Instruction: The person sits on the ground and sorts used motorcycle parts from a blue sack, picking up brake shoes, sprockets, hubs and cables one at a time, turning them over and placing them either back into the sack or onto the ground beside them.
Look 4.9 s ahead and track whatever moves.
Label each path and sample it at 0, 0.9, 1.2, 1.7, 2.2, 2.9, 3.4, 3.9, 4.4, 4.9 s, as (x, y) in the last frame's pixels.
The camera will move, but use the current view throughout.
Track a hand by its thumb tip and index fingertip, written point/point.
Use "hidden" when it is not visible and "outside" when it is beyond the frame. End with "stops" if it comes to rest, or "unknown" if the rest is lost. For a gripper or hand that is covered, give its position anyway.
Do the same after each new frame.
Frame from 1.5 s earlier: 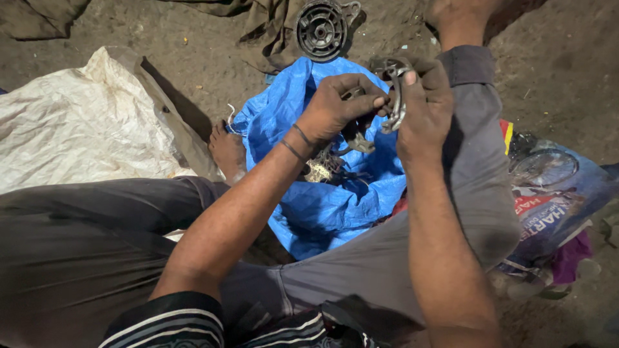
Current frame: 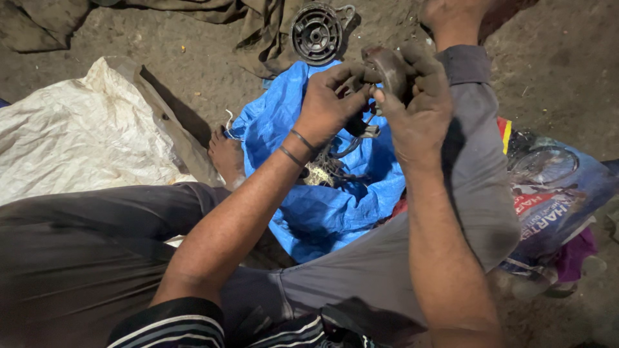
silver curved brake shoe: (389, 73) (398, 79) (404, 78) (406, 82) (419, 87) (376, 121) (386, 130) (382, 135) (383, 135) (387, 127)
dark grey curved brake shoe: (360, 120) (358, 121) (356, 124) (356, 131) (357, 117) (356, 80) (385, 68) (382, 85) (381, 82) (400, 76)
left hand: (374, 91)/(374, 77) (374, 90)/(376, 81) (375, 92)/(376, 84) (382, 98)/(381, 91) (373, 85)/(368, 84) (322, 48)/(346, 53) (367, 78)/(375, 63) (370, 78)/(371, 68) (369, 78)/(370, 66) (335, 48)/(335, 58)
right hand: (375, 92)/(406, 53) (399, 82)/(414, 49) (413, 76)/(421, 48) (415, 75)/(420, 51) (426, 77)/(427, 53) (378, 92)/(388, 70) (383, 83)/(381, 78) (394, 77)/(380, 79) (384, 82)/(373, 87) (412, 68)/(394, 79)

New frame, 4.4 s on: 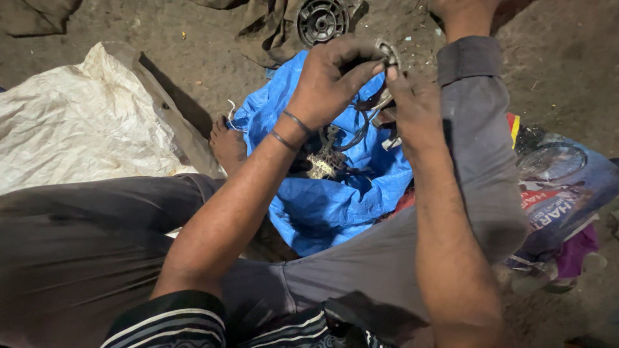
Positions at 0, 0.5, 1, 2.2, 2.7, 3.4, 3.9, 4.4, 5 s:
silver curved brake shoe: (389, 128) (393, 120) (407, 114) (396, 103) (341, 79) (244, 38) stops
dark grey curved brake shoe: (389, 72) (408, 67) (394, 56) (435, 75) hidden hidden hidden hidden hidden
round brake plate with lever arm: (322, 20) (322, 20) (322, 20) (327, 15) (329, 32) (315, 118) (333, 101) (329, 120) (322, 133)
left hand: (377, 68)/(378, 56) (343, 36)/(342, 46) (381, 83)/(376, 95) (340, 32)/(332, 33) (310, 23)/(304, 41) (298, 122)/(302, 131) (282, 92)/(283, 85) (294, 88)/(298, 82) (322, 156)/(306, 96)
right hand: (392, 73)/(380, 78) (422, 59)/(402, 70) (438, 57)/(416, 71) (424, 67)/(439, 53) (400, 57)/(430, 32) (343, 123)/(314, 79) (375, 82)/(345, 68) (398, 82)/(352, 78) (428, 82)/(368, 81)

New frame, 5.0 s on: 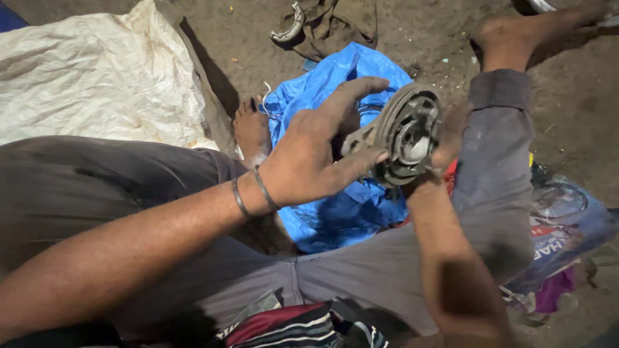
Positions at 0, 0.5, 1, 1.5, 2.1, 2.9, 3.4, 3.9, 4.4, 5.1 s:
round brake plate with lever arm: (406, 135) (389, 132) (383, 110) (377, 110) (360, 113) (376, 129) (376, 138) (355, 150) (348, 150) (345, 136)
left hand: (381, 158)/(377, 97) (371, 121)/(352, 122) (344, 99)/(343, 127) (352, 125)/(348, 122) (343, 118)/(343, 115) (321, 170)/(345, 203) (324, 161)/(346, 213) (333, 168)/(346, 214) (316, 146)/(352, 183) (330, 130)/(360, 161)
right hand: (469, 107)/(412, 94) (456, 120)/(401, 95) (448, 119)/(403, 90) (435, 117)/(402, 83) (395, 158)/(376, 97) (442, 131)/(394, 106) (391, 142)/(378, 104) (358, 141)/(359, 111) (357, 144)/(367, 105) (348, 139)/(363, 96)

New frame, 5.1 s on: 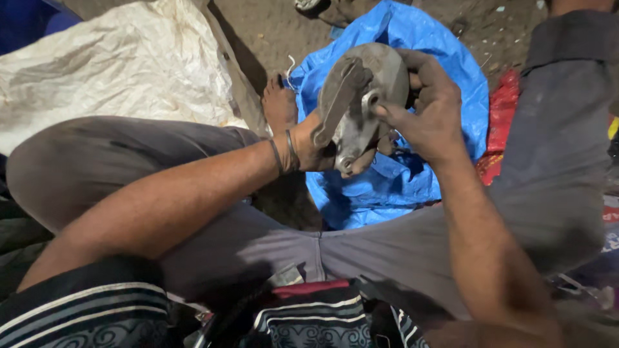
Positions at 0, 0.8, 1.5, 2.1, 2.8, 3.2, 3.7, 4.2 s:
round brake plate with lever arm: (363, 100) (384, 95) outside hidden hidden hidden hidden hidden
small metal spring: hidden hidden hidden (348, 25) (374, 51) hidden hidden hidden
left hand: (354, 97)/(389, 131) (367, 90)/(367, 97) outside (341, 30)/outside (348, 40)/(393, 7) (366, 82)/(374, 68) (335, 90)/(348, 87) (429, 25)/(443, 15)
right hand: (375, 106)/(393, 55) (432, 66)/(402, 43) (431, 49)/(430, 40) (412, 63)/(406, 63) (416, 60)/(403, 65) (410, 64)/(399, 65) (366, 105)/(374, 94) (383, 112)/(395, 104)

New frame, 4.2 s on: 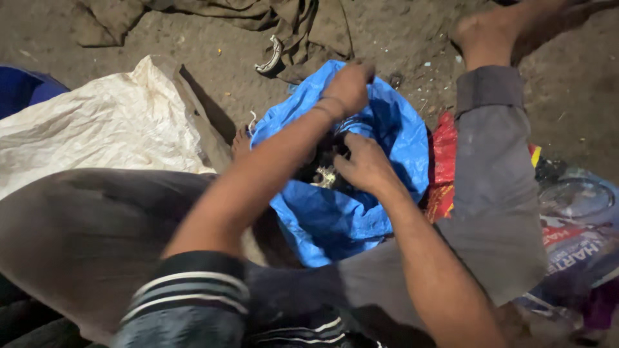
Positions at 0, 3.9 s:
right hand: (333, 157)/(344, 149) (344, 147)/(354, 131)

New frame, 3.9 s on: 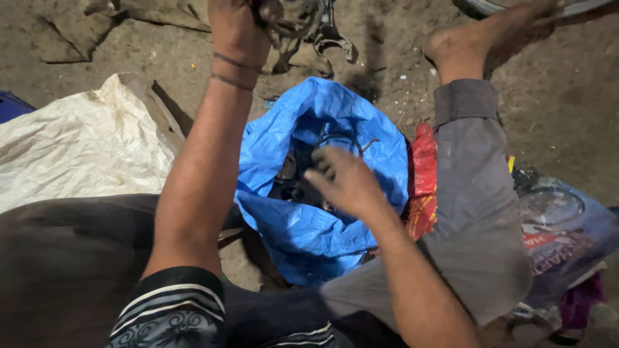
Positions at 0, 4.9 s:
right hand: (320, 167)/(330, 149) (344, 179)/(345, 168)

